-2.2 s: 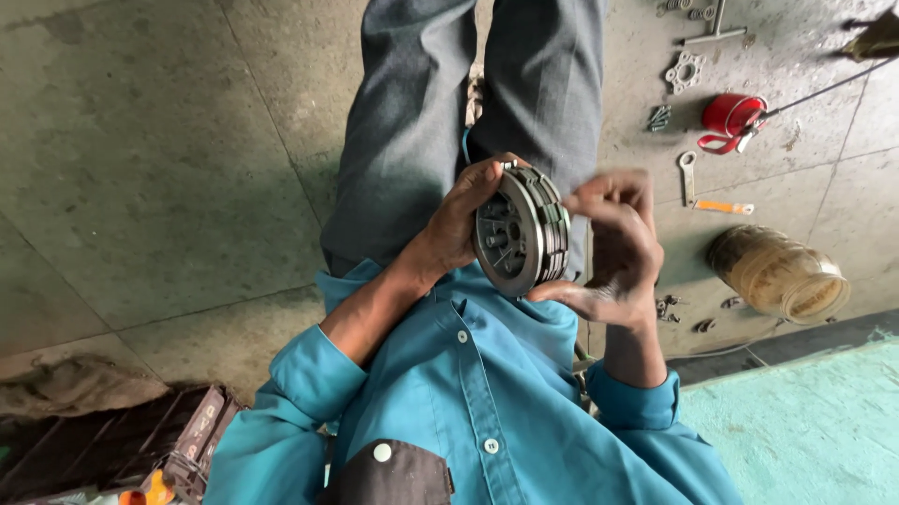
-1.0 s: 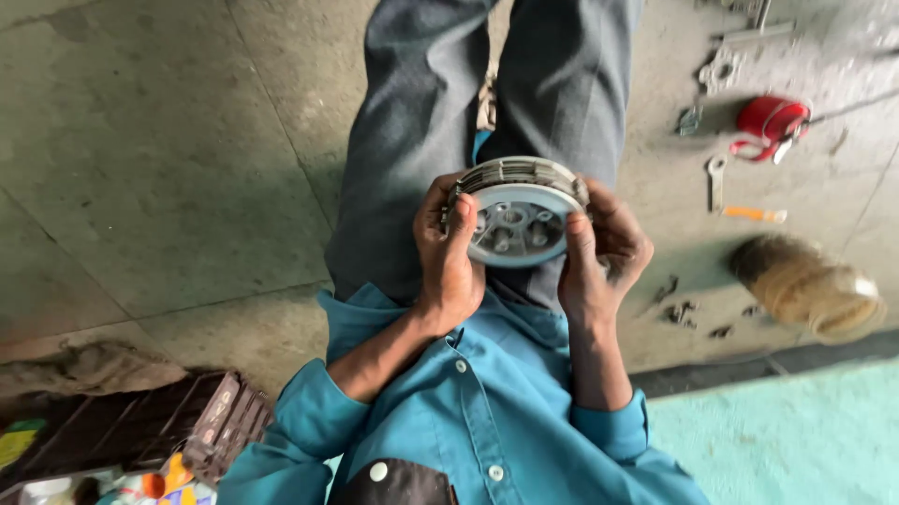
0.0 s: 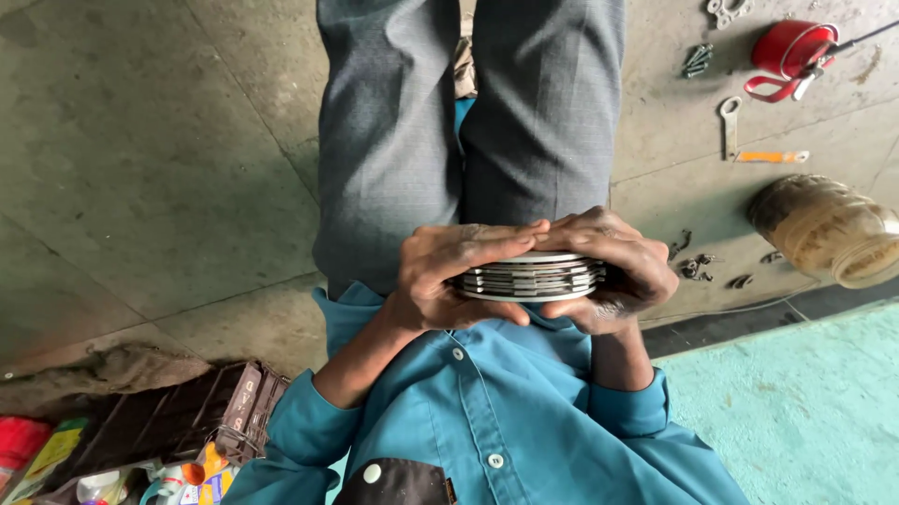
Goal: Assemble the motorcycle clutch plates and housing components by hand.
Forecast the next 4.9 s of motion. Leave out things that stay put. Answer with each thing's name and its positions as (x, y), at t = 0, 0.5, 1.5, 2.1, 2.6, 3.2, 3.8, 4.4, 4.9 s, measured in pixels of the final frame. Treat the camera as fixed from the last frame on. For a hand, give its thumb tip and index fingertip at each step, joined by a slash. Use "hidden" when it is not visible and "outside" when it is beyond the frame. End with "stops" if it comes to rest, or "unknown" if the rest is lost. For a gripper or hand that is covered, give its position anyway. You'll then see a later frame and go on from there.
round metal clutch plate assembly: (531, 276) (525, 300) (513, 248) (510, 255) (508, 226) (480, 256) (494, 249) (543, 222) (538, 193)
left hand: (531, 321)/(528, 240) (490, 336)/(503, 263) (461, 185)/(510, 183) (475, 197)/(517, 195) (444, 180)/(494, 162) (424, 212)/(478, 187) (427, 224)/(474, 187) (529, 255)/(537, 199) (538, 234)/(535, 182)
right hand: (541, 306)/(574, 233) (565, 334)/(606, 248) (538, 316)/(527, 213) (532, 320)/(531, 235) (497, 277)/(550, 241) (473, 299)/(523, 260) (511, 274)/(547, 239) (592, 241)/(589, 198) (568, 236)/(574, 174)

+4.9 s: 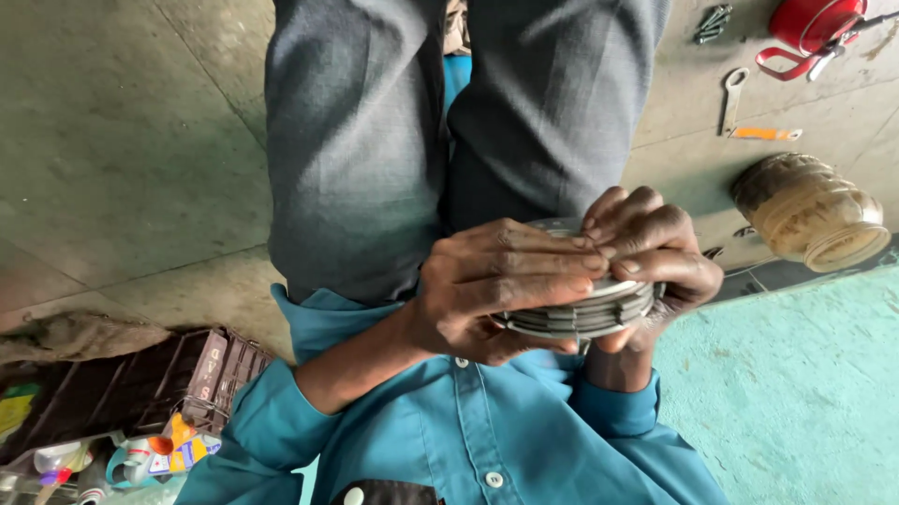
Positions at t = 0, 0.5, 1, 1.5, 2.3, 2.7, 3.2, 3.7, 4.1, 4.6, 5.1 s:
round metal clutch plate assembly: (579, 292) (584, 289) (572, 289) (569, 277) (551, 359) (548, 346) (557, 366) (549, 353) (524, 365) (541, 372) (521, 373)
left hand: (576, 353)/(583, 292) (583, 357)/(575, 260) (575, 362)/(560, 264) (593, 348)/(556, 243) (517, 373)/(589, 263) (519, 369)/(579, 260) (521, 382)/(574, 293) (484, 372)/(542, 248) (462, 308)/(538, 311) (499, 294)/(536, 307) (501, 263)/(538, 310)
right hand: (609, 352)/(623, 265) (649, 350)/(653, 275) (613, 344)/(613, 265) (581, 293)/(656, 210) (514, 452)/(611, 365) (522, 439)/(590, 382) (544, 445)/(598, 396) (522, 406)/(615, 361) (498, 422)/(580, 364) (534, 429)/(602, 367) (527, 490)/(577, 382)

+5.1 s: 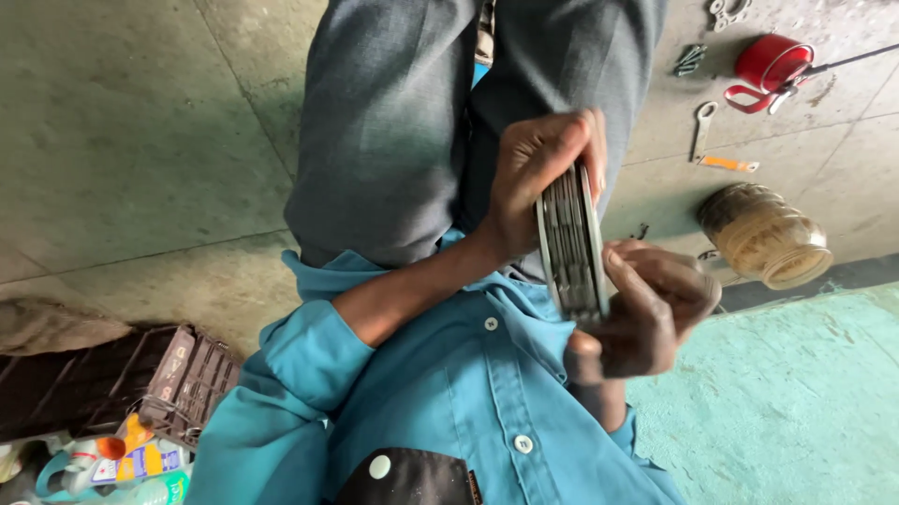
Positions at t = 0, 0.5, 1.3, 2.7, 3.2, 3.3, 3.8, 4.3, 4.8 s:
round metal clutch plate assembly: (572, 241) (576, 261) (575, 272) (585, 282) (588, 283) (587, 283) (581, 273) (589, 286) (595, 235)
left hand: (568, 125)/(584, 194) (615, 159)/(607, 210) (606, 164)/(626, 192) (622, 181)/(658, 140) (611, 177)/(645, 140) (619, 176)/(643, 145) (603, 160)/(627, 194) (594, 177)/(599, 221) (608, 245)/(602, 153)
right hand: (577, 343)/(619, 256) (556, 306)/(595, 266) (593, 269)/(623, 203) (619, 229)/(623, 202) (615, 229)/(619, 205) (612, 233)/(618, 205) (674, 206)/(675, 189) (548, 298)/(629, 283) (558, 267)/(561, 265)

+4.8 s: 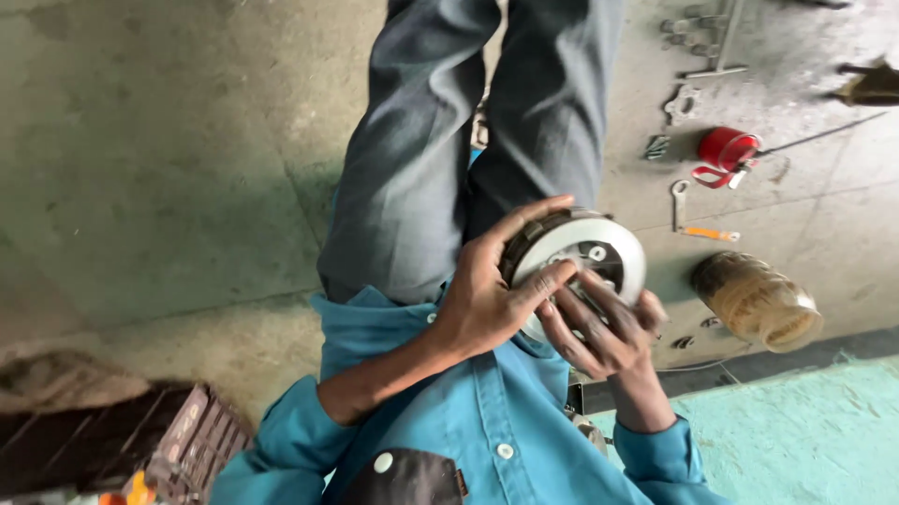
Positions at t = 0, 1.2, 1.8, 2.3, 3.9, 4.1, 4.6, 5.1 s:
round metal clutch plate assembly: (576, 274) (584, 307) (579, 221) (576, 183) (553, 162) (561, 160) (569, 171) (571, 173)
metal coil spring: hidden hidden hidden hidden hidden (711, 126) (603, 174) (601, 172)
left hand: (576, 273)/(572, 205) (592, 346)/(605, 272) (581, 192)/(573, 174) (570, 163)/(573, 160) (543, 153)/(546, 154) (545, 147)/(551, 151) (550, 145)/(553, 163) (556, 154)/(557, 170)
right hand: (552, 309)/(552, 303) (614, 331)/(613, 280) (635, 220)/(606, 203) (608, 210)/(602, 194) unknown

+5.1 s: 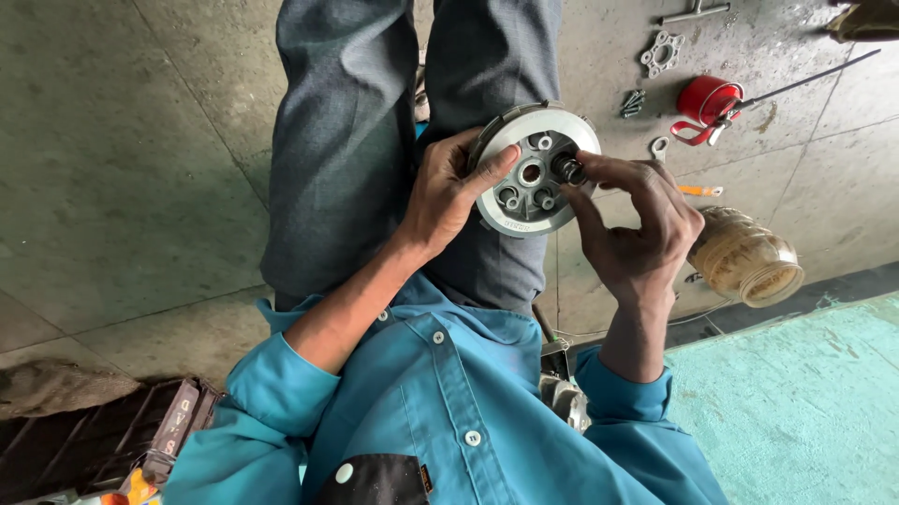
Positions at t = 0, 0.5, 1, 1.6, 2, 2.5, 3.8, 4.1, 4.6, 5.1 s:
round metal clutch plate assembly: (534, 170) (532, 161) (535, 152) (540, 199) (545, 194) (535, 178) (546, 186) (546, 185) (549, 154) (556, 105)
metal coil spring: (569, 168) (568, 163) (574, 152) (581, 199) (586, 196) (578, 182) (587, 184) (587, 173) (587, 156) (596, 111)
metal coil spring: hidden hidden outside (558, 185) (565, 167) (555, 158) (564, 160) (567, 156) (571, 130) (571, 87)
metal coil spring: hidden outside outside outside outside outside (523, 198) (523, 185) (521, 156) (525, 114)
left hand: (514, 153)/(519, 163) (510, 145)/(519, 147) (511, 133)/(521, 129) (515, 179)/(528, 177) (518, 179)/(531, 174) (514, 162)/(526, 154) (515, 164)/(526, 178) (515, 163)/(528, 173) (519, 128)/(533, 135) (525, 84)/(536, 87)
right hand: (568, 186)/(593, 165) outside outside (558, 199)/(574, 171) (594, 196)/(627, 153) outside (522, 216)/(547, 199) (552, 204)/(584, 180) (680, 37)/(688, 17) outside

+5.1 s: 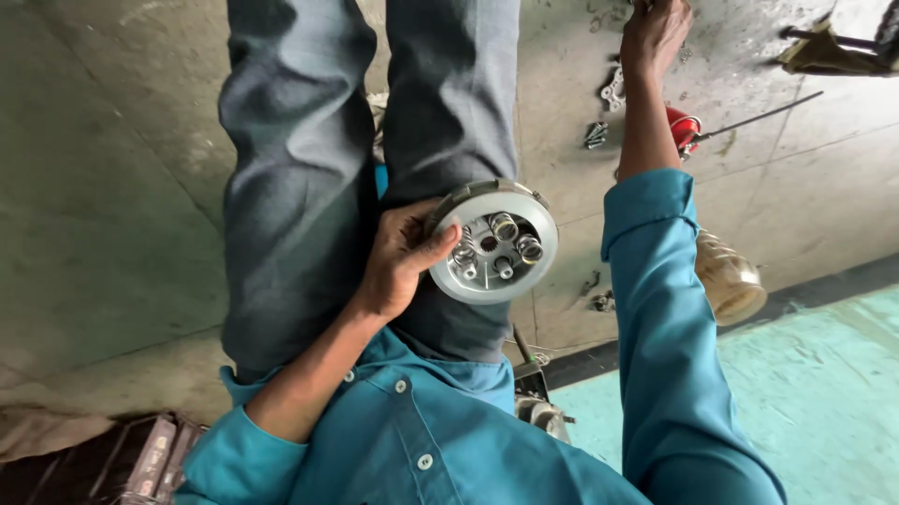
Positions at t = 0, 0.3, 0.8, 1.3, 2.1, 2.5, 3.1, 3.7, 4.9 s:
round metal clutch plate assembly: (490, 243) (484, 243) (479, 260) (477, 292) (473, 237) (480, 236) (475, 258) (475, 260) (434, 322)
metal coil spring: (528, 248) (521, 249) (515, 261) (515, 294) (510, 239) (516, 239) (509, 256) (509, 259) (473, 319)
metal coil spring: (503, 226) (496, 226) (490, 237) (491, 268) (484, 218) (492, 215) (485, 234) (486, 235) (441, 294)
metal coil spring: (462, 248) (457, 247) (453, 253) (455, 279) (446, 245) (454, 242) (452, 247) (454, 249) (407, 289)
metal coil spring: (636, 80) (658, 36) (464, 363) (394, 471) (449, 280) (458, 284) (433, 378) (418, 404) outside
metal coil spring: (625, 76) (625, 76) (625, 76) (625, 76) (625, 76) (681, 54) (498, 297) (495, 287) (462, 347)
left hand: (457, 228)/(473, 222) (450, 227)/(468, 224) (441, 242)/(464, 244) (439, 270)/(463, 268) (438, 222)/(457, 214) (445, 223)/(465, 218) (439, 238)/(463, 232) (439, 244)/(461, 239) (378, 323)/(415, 298)
right hand: (639, 3)/outside (663, 15)/(675, 12) (475, 337)/(498, 342) (567, 342)/(577, 339) (613, 26)/(622, 8) (670, 63)/(685, 59) (508, 306)/(522, 306) (517, 324)/(537, 311) (506, 330)/(475, 308)

